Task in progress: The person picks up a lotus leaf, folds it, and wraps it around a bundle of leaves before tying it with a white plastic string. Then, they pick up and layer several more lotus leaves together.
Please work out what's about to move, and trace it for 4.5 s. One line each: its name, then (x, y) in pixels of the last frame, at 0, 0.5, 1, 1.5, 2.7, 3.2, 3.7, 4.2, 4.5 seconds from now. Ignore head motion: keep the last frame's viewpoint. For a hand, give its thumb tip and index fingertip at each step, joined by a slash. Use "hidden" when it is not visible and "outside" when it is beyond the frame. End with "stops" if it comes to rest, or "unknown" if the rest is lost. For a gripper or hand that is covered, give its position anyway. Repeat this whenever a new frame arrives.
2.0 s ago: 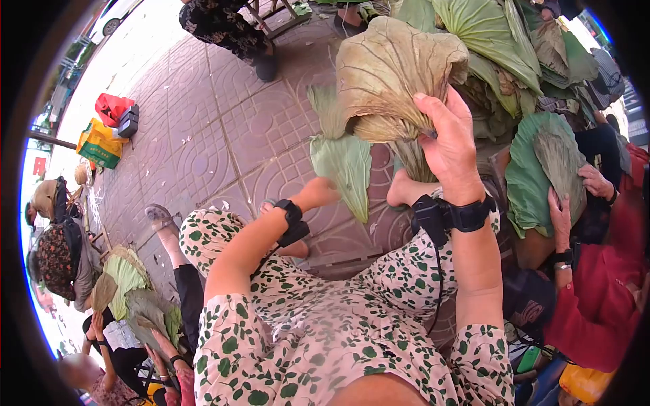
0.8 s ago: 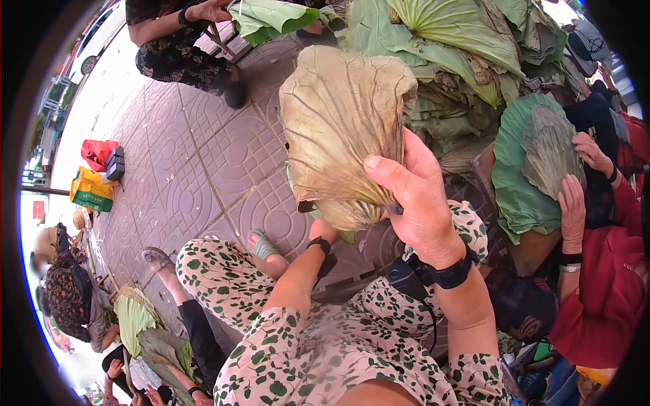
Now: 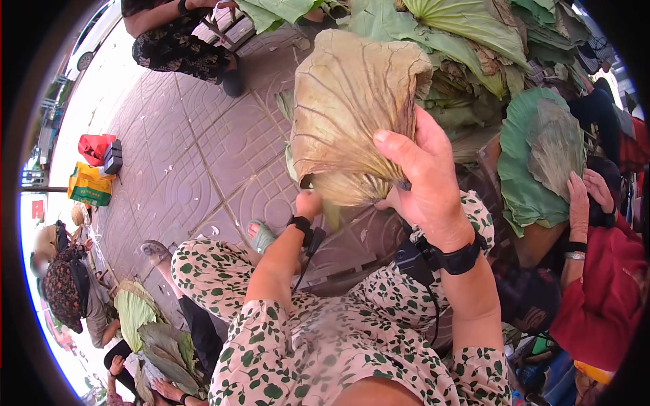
dried brown lotus leaf: (355, 117) (335, 119) (346, 96) (347, 92) (346, 88) (311, 92) (334, 84) (331, 86) (309, 93)
pale green lotus leaf: (327, 208) (245, 112) (277, 118) (286, 128) (296, 118) (281, 135) (281, 134) (275, 141) (265, 144)
left hand: (316, 188)/(317, 191) (231, 125)/(222, 111) (259, 137)/(250, 119) (274, 143)/(263, 126) (168, 376)/(192, 305) outside outside outside outside
right hand: (384, 134)/(374, 100) (335, 142)/(332, 111) (341, 116)/(336, 84) (332, 127)/(321, 110) (346, 156)/(342, 127) (308, 158)/(317, 121) (316, 147)/(318, 111) (308, 157)/(308, 118) (291, 159)/(297, 123)

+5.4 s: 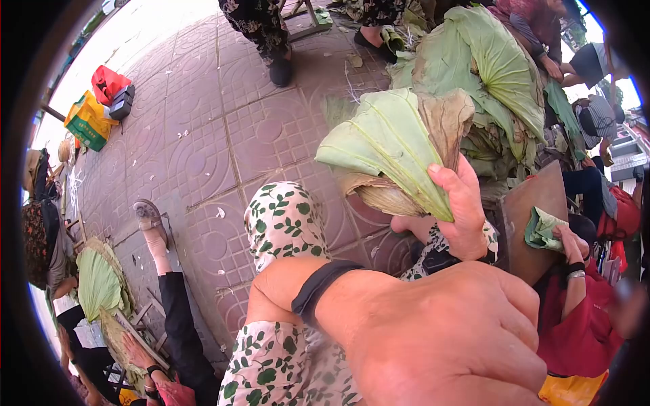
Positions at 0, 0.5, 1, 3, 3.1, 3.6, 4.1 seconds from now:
dried brown lotus leaf: (445, 124) (447, 126) (445, 124) (432, 119) (440, 122) (570, 149) (563, 28)
pale green lotus leaf: (391, 144) (387, 146) (388, 146) (369, 140) (378, 135) (579, 125) (579, 24)
right hand: (438, 166)/(426, 141) (437, 169)/(422, 144) (436, 169)/(422, 145) (447, 174)/(445, 140) (459, 173)/(456, 140) (617, 179)/(620, 162) (600, 74)/(603, 75)

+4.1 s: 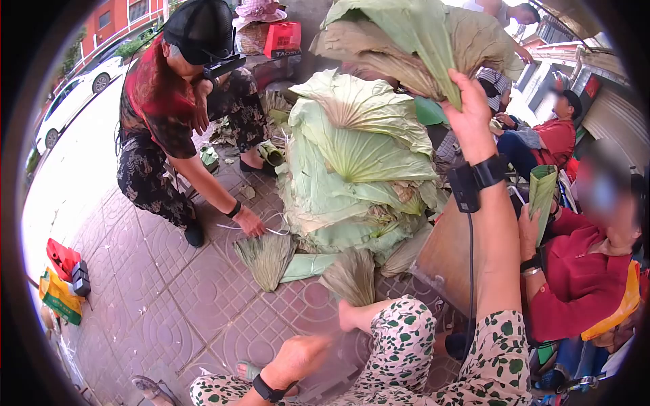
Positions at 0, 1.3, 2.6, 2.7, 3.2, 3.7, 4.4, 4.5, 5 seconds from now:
dried brown lotus leaf: (391, 53) (328, 127) stops
pale green lotus leaf: (411, 25) (350, 105) stops
olive-brown folded lotus leaf: (350, 276) (350, 276) (357, 276) (356, 277) (358, 277) (378, 270) (383, 285) (389, 296) (472, 357)
left hand: (326, 351)/(331, 340) (268, 374)/(253, 355) (297, 374)/(297, 366) (298, 372)/(298, 364) (310, 369)/(313, 363) (323, 370)/(327, 364) (320, 376)/(323, 371) stops
right hand: (447, 76)/(451, 71) (437, 335)/(438, 313) (367, 318)/(373, 299) (366, 316)/(373, 298) (371, 312)/(370, 304) (395, 309)/(389, 301) (416, 309)/(412, 296) (427, 314)/(423, 300) (504, 355)/(500, 342)

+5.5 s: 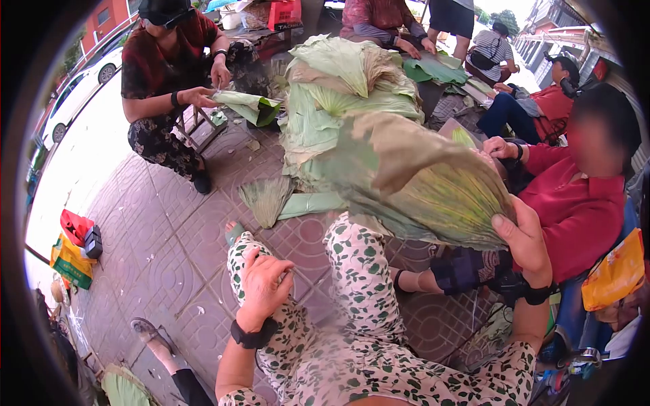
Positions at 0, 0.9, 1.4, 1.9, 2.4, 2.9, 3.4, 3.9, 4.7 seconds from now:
olive-brown folded lotus leaf: (421, 183) (294, 140) (287, 138) (284, 164) (271, 191) (290, 182) (288, 152) (287, 130) (299, 143)
left hand: (289, 274)/(290, 267) (288, 171)/(286, 168) (269, 154)/(269, 157) (258, 149)/(261, 152) (248, 151)/(250, 153) (256, 162)/(253, 160) (250, 162)/(245, 157) (251, 162)/(248, 158) (267, 170)/(266, 167)
right hand: (493, 220)/(486, 201) (324, 153)/(317, 151) (328, 156)/(321, 155) (318, 173)/(311, 169) (309, 187)/(304, 184) (323, 175)/(315, 169) (332, 156)/(327, 148) (335, 146)/(331, 142) (337, 149)/(332, 145)

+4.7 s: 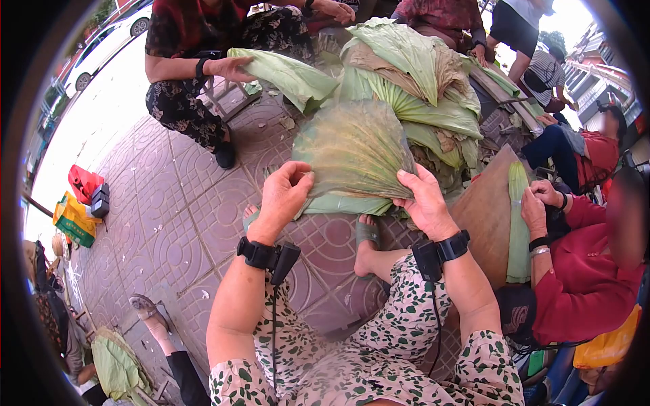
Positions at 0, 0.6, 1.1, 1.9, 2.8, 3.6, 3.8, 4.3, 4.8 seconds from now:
olive-brown folded lotus leaf: (355, 150) (353, 153) (353, 154) (355, 157) (359, 161) (359, 167) (359, 167) (372, 153) (352, 133)
left hand: (309, 176)/(308, 170) (312, 180)/(312, 173) (316, 185)/(314, 178) (319, 193)/(319, 185) (323, 202)/(324, 194) (324, 210)/(326, 202) (323, 210)/(325, 200) (326, 175)/(322, 175) (356, 193)/(357, 186)
right hand: (402, 171)/(396, 162) (400, 171)/(394, 163) (399, 173)/(393, 162) (398, 173)/(391, 162) (398, 173)/(392, 163) (396, 178)/(388, 167) (396, 177)/(388, 167) (408, 169)/(402, 157) (387, 182)/(382, 166)

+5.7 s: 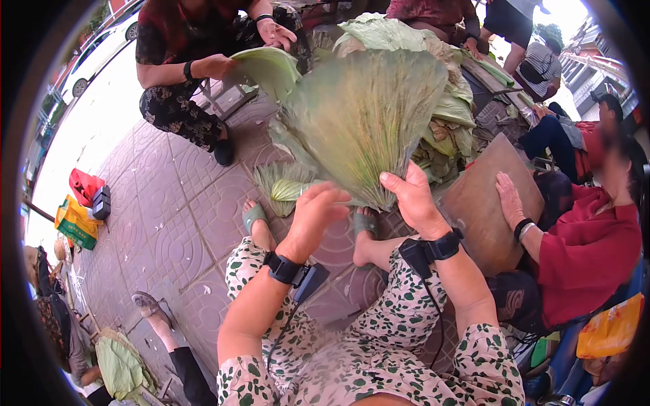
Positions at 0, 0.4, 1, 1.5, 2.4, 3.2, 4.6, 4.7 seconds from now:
olive-brown folded lotus leaf: (366, 122) (554, 69) (422, 62) (426, 62) (426, 62) (426, 62) hidden hidden
rolled lotus leaf bundle with white string: (295, 191) (295, 191) (295, 191) (295, 191) (316, 188) (338, 190) (290, 163) (293, 166)
left hand: (335, 192)/(335, 189) (350, 209)/(353, 201) (359, 212)/(365, 203) (377, 242)/(380, 233) (348, 231)/(354, 216) (368, 217)/(360, 198) (315, 182)/(334, 181) (316, 183)/(335, 182)
right hand: (385, 175)/(380, 153) (524, 104)/(533, 93) (425, 99)/(424, 77) (398, 161)/(390, 152) (345, 204)/(339, 194) (400, 155)/(379, 130) (344, 170)/(343, 173) (349, 163)/(349, 167)

